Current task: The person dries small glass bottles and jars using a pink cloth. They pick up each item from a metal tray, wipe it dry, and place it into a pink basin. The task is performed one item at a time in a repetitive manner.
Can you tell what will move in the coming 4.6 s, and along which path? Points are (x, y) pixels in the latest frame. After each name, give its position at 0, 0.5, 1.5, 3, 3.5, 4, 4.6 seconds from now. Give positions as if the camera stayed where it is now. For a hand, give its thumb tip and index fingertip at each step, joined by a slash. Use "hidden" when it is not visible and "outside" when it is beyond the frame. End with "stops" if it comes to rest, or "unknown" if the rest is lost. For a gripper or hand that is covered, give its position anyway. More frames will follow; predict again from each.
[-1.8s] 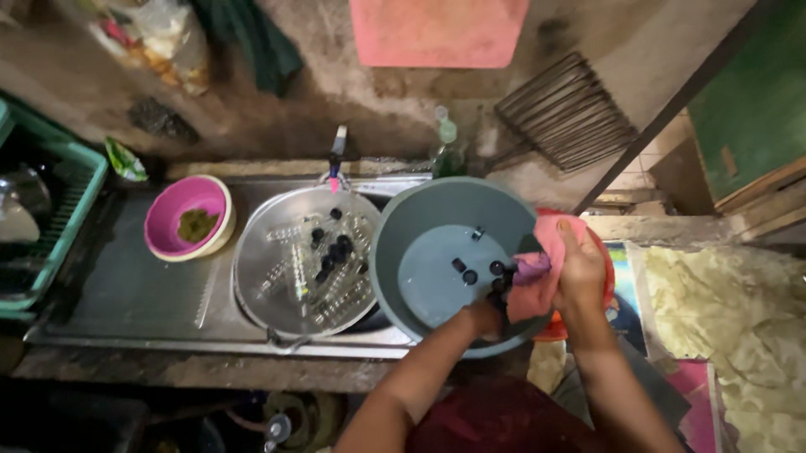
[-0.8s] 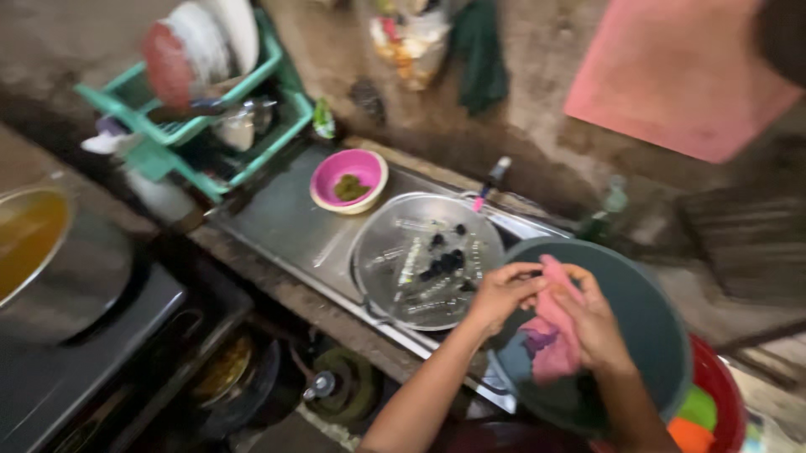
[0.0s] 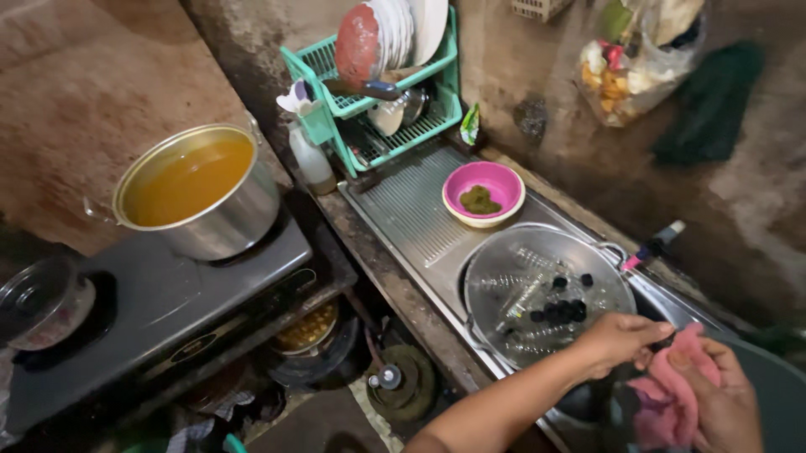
pink and purple cloth: (674, 390) (660, 373) (618, 334) (662, 362) (795, 448) outside outside
small black bottle cap: (662, 341) (654, 327) (636, 319) (566, 308) hidden hidden hidden
left hand: (668, 330)/(666, 340) (655, 335)/(657, 328) (624, 321)/(626, 321) (572, 294)/(571, 287) (643, 335)/(635, 309) outside (717, 437)/(718, 434)
right hand: (682, 356)/(685, 349) (674, 348)/(679, 339) (659, 295)/(631, 288) (674, 326)/(678, 333) outside outside outside

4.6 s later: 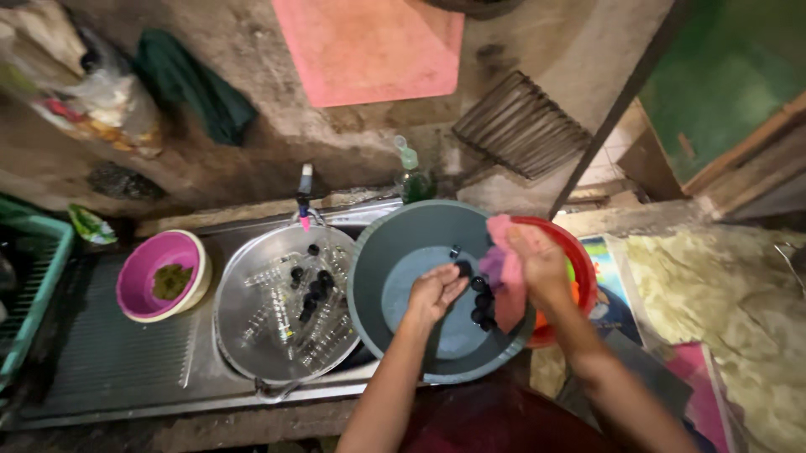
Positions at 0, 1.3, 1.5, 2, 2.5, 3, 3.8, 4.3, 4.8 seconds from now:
pink and purple cloth: (506, 273) (469, 305) (461, 320) (452, 322) (448, 300) (445, 304) (483, 273) (512, 275) (507, 278)
small black bottle cap: (462, 269) (443, 252) (438, 257) (434, 260) (432, 264) (391, 265) hidden hidden hidden
left hand: (455, 272)/(453, 268) (444, 255)/(440, 240) (444, 265)/(437, 250) (433, 272)/(438, 251) (430, 260)/(439, 263) (392, 274)/(385, 257) (352, 284)/(351, 277) (481, 335)/(488, 327) (450, 309)/(450, 309)
right hand: (513, 233)/(505, 229) (456, 256)/(448, 253) (461, 255)/(446, 253) (453, 268)/(449, 256) (443, 279)/(442, 265) (439, 260)/(438, 249) (503, 233)/(496, 219) (532, 239)/(521, 229) (527, 238)/(517, 228)

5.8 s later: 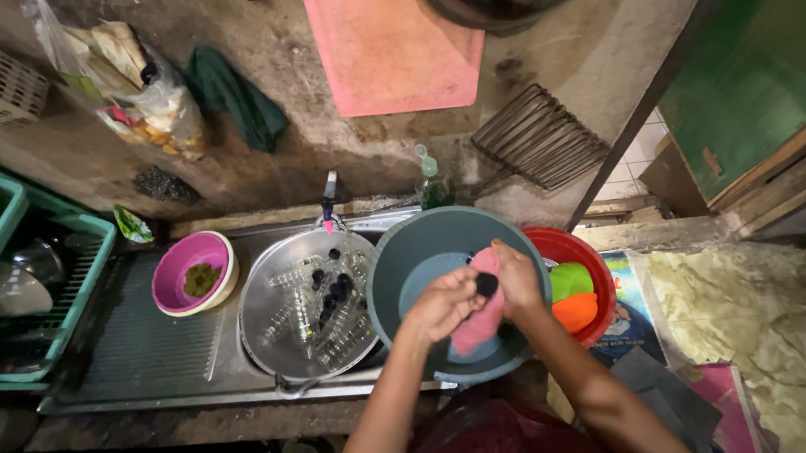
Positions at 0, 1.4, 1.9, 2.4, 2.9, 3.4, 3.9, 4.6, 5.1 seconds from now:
pink and purple cloth: (480, 306) (479, 323) (431, 312) (415, 311) (495, 270) (495, 294) (493, 299) (458, 308) (440, 269)
small black bottle cap: (486, 284) (450, 274) (365, 289) hidden hidden hidden hidden hidden hidden
small black bottle cap: hidden hidden hidden hidden hidden hidden (460, 254) (439, 255) (444, 251)
left hand: (471, 282)/(477, 278) (455, 284)/(458, 267) (373, 297)/(368, 278) (342, 298)/(323, 281) (447, 282)/(449, 275) (460, 300)/(462, 288) (457, 263)/(461, 260) (441, 261)/(451, 254) (434, 249)/(447, 261)
right hand: (498, 236)/(490, 249) (461, 287)/(453, 280) (435, 260)/(420, 249) (410, 263)/(398, 258) (514, 226)/(506, 221) (502, 259)/(496, 248) (484, 250)/(479, 241) (450, 254)/(440, 257) (441, 287)/(442, 260)

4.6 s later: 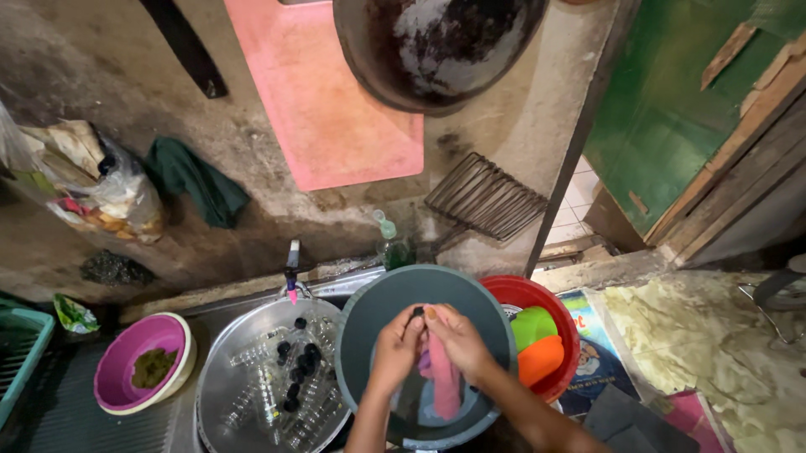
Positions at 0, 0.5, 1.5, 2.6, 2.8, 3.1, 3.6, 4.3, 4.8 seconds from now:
pink and purple cloth: (441, 365) (421, 325) (448, 356) (423, 351) (418, 355) (424, 339) (466, 320) (507, 311) (499, 297)
small black bottle cap: (418, 312) (423, 308) hidden hidden (318, 353) hidden hidden hidden hidden
left hand: (421, 318)/(430, 311) (413, 306)/(426, 317) (446, 323)/(451, 320) (349, 330)/(351, 338) (327, 342)/(324, 343) (402, 349)/(400, 328) (452, 309)/(461, 303) (498, 392)/(494, 384) (463, 319)/(457, 308)
right hand: (429, 311)/(419, 314) (423, 343)/(422, 316) (442, 297)/(431, 301) (414, 295)/(408, 292) (407, 302)/(402, 298) (432, 293)/(426, 287) (466, 335)/(458, 288) (506, 302)/(496, 287) (498, 288)/(487, 274)

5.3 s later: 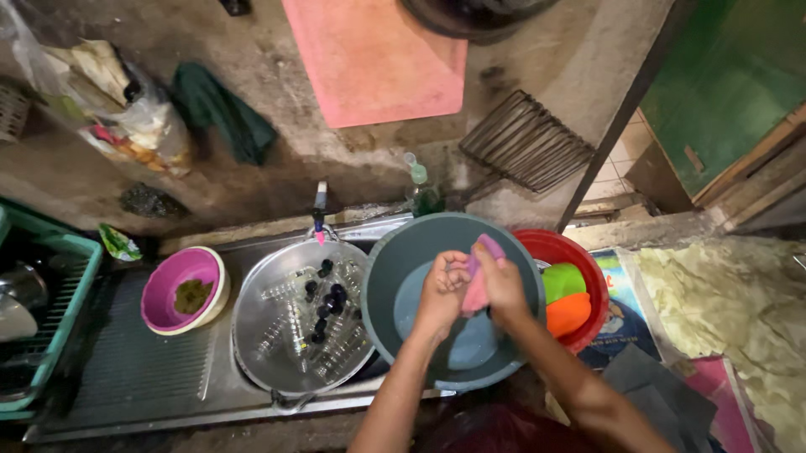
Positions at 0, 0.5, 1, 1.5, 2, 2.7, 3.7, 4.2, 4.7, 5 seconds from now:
pink and purple cloth: (480, 273) (476, 280) (473, 285) (443, 284) (457, 292) (433, 298) (531, 296) (511, 278) (478, 276) (469, 283)
small black bottle cap: (467, 268) (451, 265) (449, 267) (443, 270) (436, 272) (345, 306) hidden hidden hidden hidden
small black bottle cap: hidden hidden hidden hidden hidden hidden hidden (484, 283) (465, 274) (449, 267)
left hand: (471, 281)/(466, 258) (454, 271)/(448, 253) (452, 280)/(451, 260) (437, 262)/(446, 261) (437, 282)/(438, 265) (354, 309)/(336, 294) (498, 354)/(503, 343) (472, 288)/(477, 282) (470, 292)/(478, 289) (444, 266)/(441, 253)
right hand: (481, 250)/(474, 266) (474, 263)/(459, 258) (468, 267)/(463, 254) (458, 302)/(441, 272) (453, 281)/(446, 268) (422, 295)/(415, 279) (528, 289)/(523, 270) (509, 266)/(505, 251) (482, 251)/(468, 255) (462, 273)/(455, 255)

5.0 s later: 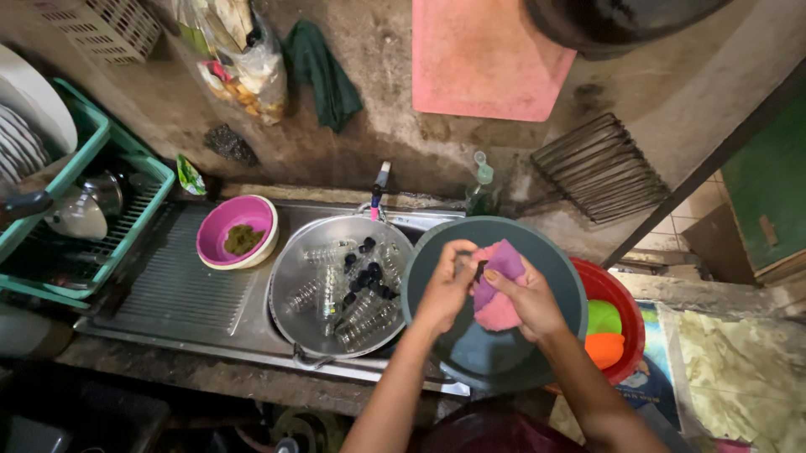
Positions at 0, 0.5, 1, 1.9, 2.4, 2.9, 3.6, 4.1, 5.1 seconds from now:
pink and purple cloth: (497, 286) (494, 294) (487, 302) (466, 298) (459, 300) (552, 292) (576, 304) (571, 315) (553, 309)
small black bottle cap: (481, 267) (465, 268) (469, 269) (440, 277) (366, 299) hidden hidden hidden hidden
left hand: (476, 264)/(476, 251) (473, 283)/(474, 264) (469, 283)/(476, 264) (447, 286)/(447, 271) (372, 303)/(362, 290) (500, 326)/(506, 319) (505, 332)/(506, 331) (497, 342)/(501, 337) (481, 343)/(489, 338)
right hand: (492, 274)/(489, 257) (487, 280)/(484, 262) (485, 287)/(474, 280) (469, 278)/(463, 274) (460, 279)/(448, 276) (564, 272)/(554, 261) (587, 289)/(572, 280) (586, 300)/(577, 295) (566, 295)/(554, 290)

